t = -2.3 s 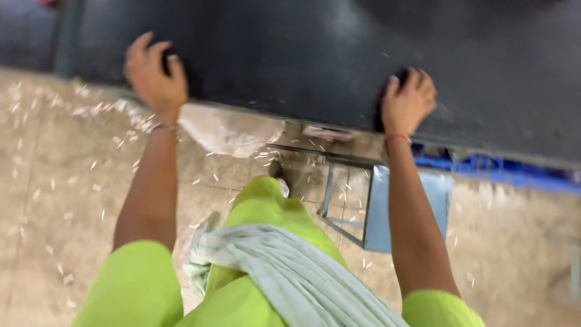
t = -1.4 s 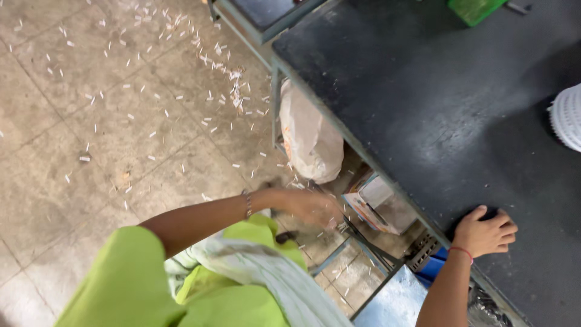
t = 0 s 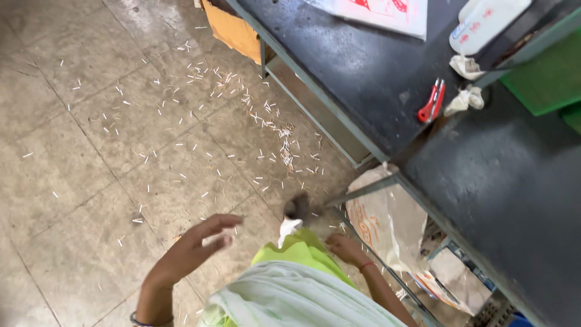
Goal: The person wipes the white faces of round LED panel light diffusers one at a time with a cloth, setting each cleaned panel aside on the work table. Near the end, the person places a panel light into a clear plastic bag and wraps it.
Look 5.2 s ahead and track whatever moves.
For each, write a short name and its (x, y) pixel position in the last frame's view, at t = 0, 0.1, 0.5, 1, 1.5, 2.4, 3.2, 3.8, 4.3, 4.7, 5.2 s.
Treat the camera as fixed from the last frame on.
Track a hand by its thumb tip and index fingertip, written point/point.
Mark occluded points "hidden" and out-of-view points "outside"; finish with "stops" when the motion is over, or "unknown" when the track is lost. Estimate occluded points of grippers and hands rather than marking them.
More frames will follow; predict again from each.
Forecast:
red-printed pack of plastic bags: (377, 11) (377, 11) (377, 11) (348, 26) (374, 54) (385, 163) (492, 248) stops
red utility knife: (432, 102) (432, 102) (432, 102) (432, 102) (432, 102) (432, 102) (432, 102) (464, 173) (491, 177) stops
left hand: (233, 238)/(243, 222) (227, 216)/(232, 208) (218, 192)/(221, 184) (236, 149)/(240, 142) (271, 83)/(275, 75) (333, 156)/(357, 148) (317, 131)/(324, 121) (301, 132)/(308, 123) (253, 127)/(257, 120) (208, 115)/(213, 109) (137, 121)/(138, 117)
right hand: (325, 245)/(321, 239) (308, 235)/(306, 231) (300, 117)/(295, 107) (312, 75)/(332, 45) (329, 89)/(335, 90) (352, 224)/(354, 216) (423, 222)/(451, 226) (446, 196)/(460, 197) (401, 136)/(413, 128) (246, 103)/(243, 95) (167, 108)/(161, 106)

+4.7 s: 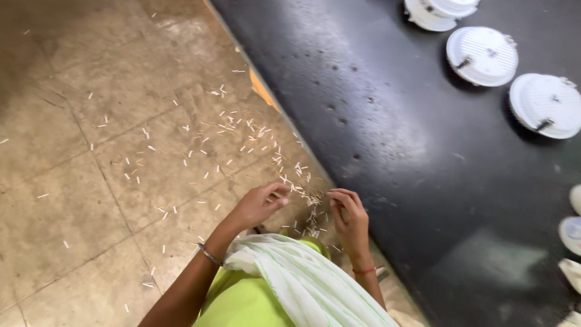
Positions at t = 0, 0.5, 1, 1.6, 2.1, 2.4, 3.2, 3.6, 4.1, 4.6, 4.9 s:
left hand: (286, 201)/(288, 190) (208, 193)/(206, 183) (171, 150)/(169, 142) (258, 170)/(271, 161) (285, 245)/(300, 241) (328, 279)/(340, 270) (353, 296)/(362, 284) (347, 294)/(354, 281) (345, 292)/(353, 283) (297, 246)/(307, 239) (278, 231)/(286, 224)
right hand: (332, 202)/(331, 194) (245, 189)/(239, 186) (221, 128)/(214, 123) (262, 252)/(265, 247) (277, 294)/(283, 288) outside outside outside outside outside outside

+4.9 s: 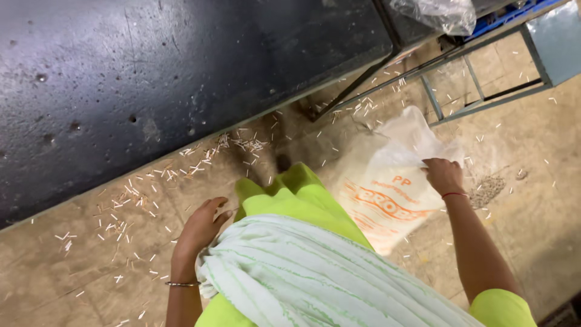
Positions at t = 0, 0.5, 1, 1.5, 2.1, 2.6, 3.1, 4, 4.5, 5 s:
white sack with orange print: (390, 186) (329, 127) (313, 112) stops
clear plastic bag: hidden hidden hidden (440, 110) outside (84, 37) (59, 49) (19, 35) (51, 86) (130, 74)
left hand: (230, 212)/(225, 200) (231, 215)/(226, 202) (225, 179)/(222, 165) (263, 116)/(263, 89) (139, 30)/(147, 44) (81, 78)/(66, 82) (150, 96)/(59, 42) (98, 73)/(68, 36) (106, 88)/(92, 67) (129, 92)/(100, 63)
right hand: (422, 167)/(421, 160) (355, 141)/(355, 136) (338, 118)/(342, 113) (486, 57)/(479, 61) outside (136, 109)/(111, 45) (125, 65)/(108, 37) (129, 83)/(112, 62) (162, 115)/(136, 112) (105, 83)/(86, 27)

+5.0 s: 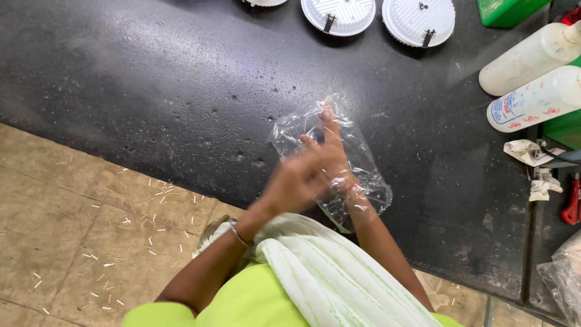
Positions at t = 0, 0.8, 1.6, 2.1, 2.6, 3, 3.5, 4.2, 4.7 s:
clear plastic bag: (331, 159) (256, 136) (245, 133) stops
round white LED panel light: (338, 12) (338, 12) outside (353, 10) (378, 161) (357, 176) stops
round white LED panel light: hidden hidden hidden (339, 10) (339, 10) (339, 10) (338, 12) (353, 93) (353, 93)
left hand: (330, 178)/(334, 153) (199, 117)/(192, 110) (284, 136)/(272, 112) (284, 138)/(273, 115) (283, 136)/(273, 113) (283, 138)/(272, 114) (281, 140)/(270, 117) (275, 138)/(265, 116) (257, 125)/(255, 113)
right hand: (299, 138)/(323, 105) (289, 182)/(302, 142) (326, 44)/(328, 18) (321, 52)/(328, 24) (413, 135)/(400, 140) (373, 77)/(367, 80) (349, 38)/(356, 39) (386, 134)/(386, 128) (490, 180)/(500, 171)

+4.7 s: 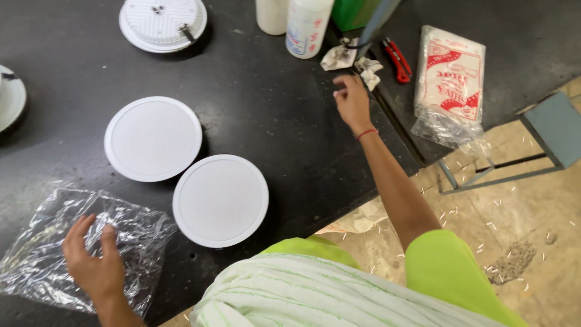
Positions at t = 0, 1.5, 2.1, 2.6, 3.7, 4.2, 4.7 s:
crumpled white cloth: (369, 72) (355, 77) (151, 182) (177, 177) (194, 110) hidden hidden
left hand: (109, 230)/(95, 223) (121, 195)/(113, 187) (134, 200)/(144, 177) (178, 201)/(156, 175) (115, 208)/(130, 196) (112, 212)/(121, 202) (109, 212)/(117, 203)
right hand: (337, 93)/(337, 81) (370, 81)/(368, 81) (159, 150)/(156, 150) (177, 145)/(177, 144) (209, 115)/(204, 104) unknown

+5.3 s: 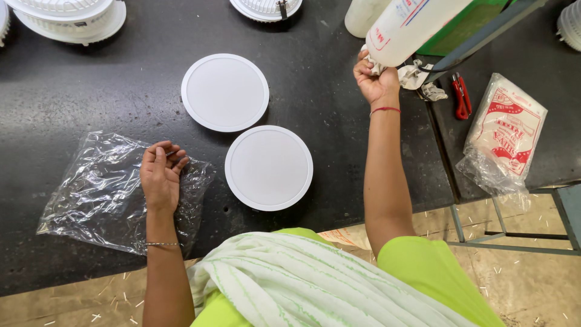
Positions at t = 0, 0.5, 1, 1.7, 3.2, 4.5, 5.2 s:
crumpled white cloth: (372, 62) (373, 87) (389, 89) hidden (226, 147) (284, 132) (284, 202)
white bottle with red and blue label: (410, 25) (408, 38) (426, 43) (415, 19) (380, 81) stops
left hand: (158, 150)/(167, 145) (158, 150)/(166, 144) (157, 150)/(165, 145) (160, 149)/(168, 144) (214, 147)/(222, 133) (250, 181)/(254, 156) (229, 154)/(249, 154)
right hand: (381, 44)/(370, 40) (386, 57)/(375, 52) (412, 59)/(397, 57) (468, 25)/(459, 16) (226, 146)/(219, 131) (291, 147)/(283, 135) (299, 208)/(283, 198)

